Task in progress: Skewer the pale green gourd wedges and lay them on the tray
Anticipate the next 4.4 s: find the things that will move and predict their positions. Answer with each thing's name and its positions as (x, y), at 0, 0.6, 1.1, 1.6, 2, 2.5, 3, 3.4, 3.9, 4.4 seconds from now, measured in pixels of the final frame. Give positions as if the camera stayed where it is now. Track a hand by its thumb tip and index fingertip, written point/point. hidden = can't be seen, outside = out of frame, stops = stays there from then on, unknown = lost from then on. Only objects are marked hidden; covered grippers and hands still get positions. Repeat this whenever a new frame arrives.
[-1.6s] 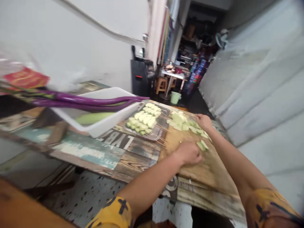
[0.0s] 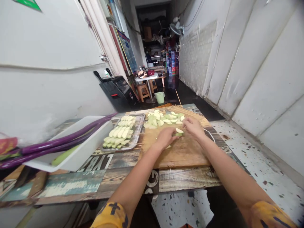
thin bamboo skewer: hidden (168, 134) (167, 133) (165, 134) (165, 133) (166, 133) (165, 131) (165, 131) (172, 128) (177, 114)
pale green gourd wedge: (174, 134) (160, 122) (156, 122) (153, 120) (153, 120) (157, 120) (156, 121) (159, 122) (169, 125) (180, 119)
left hand: (179, 137)/(177, 135) (159, 123)/(159, 120) (154, 122)/(154, 121) (150, 121)/(151, 120) (151, 121)/(152, 120) (156, 121)/(156, 120) (153, 120)/(157, 119) (158, 122)/(159, 122) (167, 123)/(169, 124) (173, 122)/(175, 122)

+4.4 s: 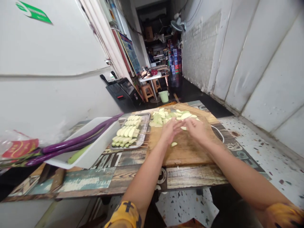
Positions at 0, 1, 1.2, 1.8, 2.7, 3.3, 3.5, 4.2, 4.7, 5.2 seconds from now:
thin bamboo skewer: (182, 111) (177, 128) (178, 128) (179, 129) (178, 130) (178, 130) (178, 130) (177, 131) (173, 131) (173, 130)
pale green gourd wedge: (186, 116) (178, 128) (179, 129) (180, 129) (179, 131) (179, 131) (179, 131) (178, 132) (175, 133) (176, 132)
left hand: (178, 120)/(180, 119) (160, 119)/(161, 119) (156, 119)/(156, 119) (154, 118)/(153, 118) (153, 118)/(153, 119) (153, 118)/(153, 119) (153, 118)/(153, 119) (155, 118)/(154, 120) (155, 118)/(157, 118) (161, 120)/(160, 120)
right hand: (188, 120)/(185, 124) (179, 131)/(178, 137) (181, 131)/(181, 137) (182, 132)/(182, 138) (182, 133)/(182, 140) (181, 133)/(182, 140) (182, 133)/(182, 140) (181, 134)/(181, 141) (177, 136)/(177, 143) (178, 135)/(177, 142)

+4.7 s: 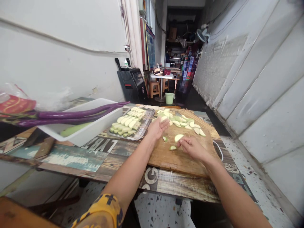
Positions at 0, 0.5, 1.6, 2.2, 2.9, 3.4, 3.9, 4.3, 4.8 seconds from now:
thin bamboo skewer: (177, 135) (177, 134) (222, 117) (176, 133) (179, 132) stops
pale green gourd wedge: (179, 137) (179, 137) (219, 122) (179, 137) (183, 136) stops
pale green gourd wedge: (164, 119) (168, 122) (222, 117) (175, 132) (178, 131) stops
pale green gourd wedge: hidden hidden (203, 132) (160, 117) (160, 119) (161, 118) stops
left hand: (161, 116)/(163, 118) (166, 120)/(165, 120) (201, 135)/(201, 131) (161, 118)/(160, 116) (158, 118)/(159, 117) (159, 118)/(159, 118) stops
right hand: (180, 141)/(178, 148) (180, 140)/(177, 147) (218, 125)/(210, 125) (182, 140)/(179, 147) (185, 139)/(182, 145) stops

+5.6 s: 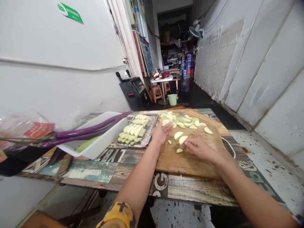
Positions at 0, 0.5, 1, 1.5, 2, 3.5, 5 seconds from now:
thin bamboo skewer: (179, 136) (178, 135) (176, 133) (177, 132) (177, 131) (177, 134) (200, 118)
pale green gourd wedge: (183, 139) (182, 139) (180, 137) (180, 136) (182, 134) (181, 138) (202, 123)
pale green gourd wedge: (178, 135) (177, 135) (176, 133) (176, 131) (176, 130) (176, 133) (200, 117)
pale green gourd wedge: (166, 122) (166, 123) (164, 120) (164, 117) (161, 117) (168, 123) (197, 112)
left hand: (162, 120)/(166, 122) (165, 122)/(164, 123) (161, 118)/(164, 120) (166, 120)/(170, 120) (157, 117)/(164, 116) (166, 121)/(173, 119) (179, 120)/(182, 120)
right hand: (185, 142)/(184, 150) (184, 142)/(183, 149) (183, 142)/(182, 148) (183, 141)/(182, 146) (185, 140)/(186, 143) (184, 142)/(183, 147) (203, 127)/(198, 130)

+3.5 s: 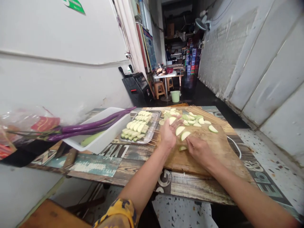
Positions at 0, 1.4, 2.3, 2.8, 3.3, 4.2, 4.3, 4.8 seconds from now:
thin bamboo skewer: (181, 131) (205, 116) (185, 130) (184, 131) stops
pale green gourd wedge: (185, 136) (208, 121) (191, 134) (189, 135) stops
pale green gourd wedge: (180, 130) (205, 114) (184, 129) (183, 130) stops
pale green gourd wedge: (172, 120) (203, 110) (180, 127) (178, 128) stops
pale green gourd wedge: hidden (183, 121) (165, 118) stops
left hand: (169, 118)/(177, 117) (183, 118)/(186, 117) (162, 117)/(163, 116) stops
right hand: (187, 140)/(187, 145) (208, 125)/(203, 128) (194, 137)/(192, 142) (193, 138)/(191, 143) stops

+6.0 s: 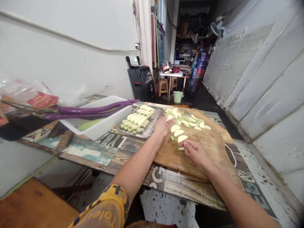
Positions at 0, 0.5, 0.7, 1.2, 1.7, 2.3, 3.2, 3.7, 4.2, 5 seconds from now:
thin bamboo skewer: (179, 133) (179, 133) (180, 133) (180, 133) (180, 132) (186, 127) (182, 130) (180, 130) (179, 132) (181, 130)
pale green gourd wedge: (182, 138) (182, 138) (183, 138) (183, 138) (182, 137) (188, 133) (185, 135) (183, 135) (182, 138) (184, 135)
pale green gourd wedge: (179, 132) (179, 133) (180, 132) (180, 132) (179, 132) (186, 127) (181, 129) (180, 129) (179, 132) (181, 129)
pale green gourd wedge: (175, 128) (176, 128) (176, 127) (176, 128) (176, 127) (183, 122) (178, 125) (176, 125) (175, 127) (177, 124)
pale green gourd wedge: (170, 118) (170, 118) (170, 117) (170, 117) (172, 120) (181, 117) (176, 119) (175, 119) (173, 120) (175, 117)
left hand: (168, 115)/(167, 116) (169, 116)/(168, 116) (167, 115)/(168, 115) (168, 114)/(169, 115) (170, 117)/(170, 117) (174, 116)/(178, 118) (176, 118)/(178, 119) (176, 118)/(177, 119) (172, 117)/(173, 118) (182, 120)/(184, 123)
right hand: (183, 142)/(180, 147) (182, 142)/(180, 147) (184, 141)/(181, 145) (184, 143)/(181, 147) (184, 142)/(181, 147) (189, 138)/(186, 141) (187, 141)/(182, 143) (186, 141)/(182, 144) (183, 142)/(180, 146) (185, 141)/(182, 144)

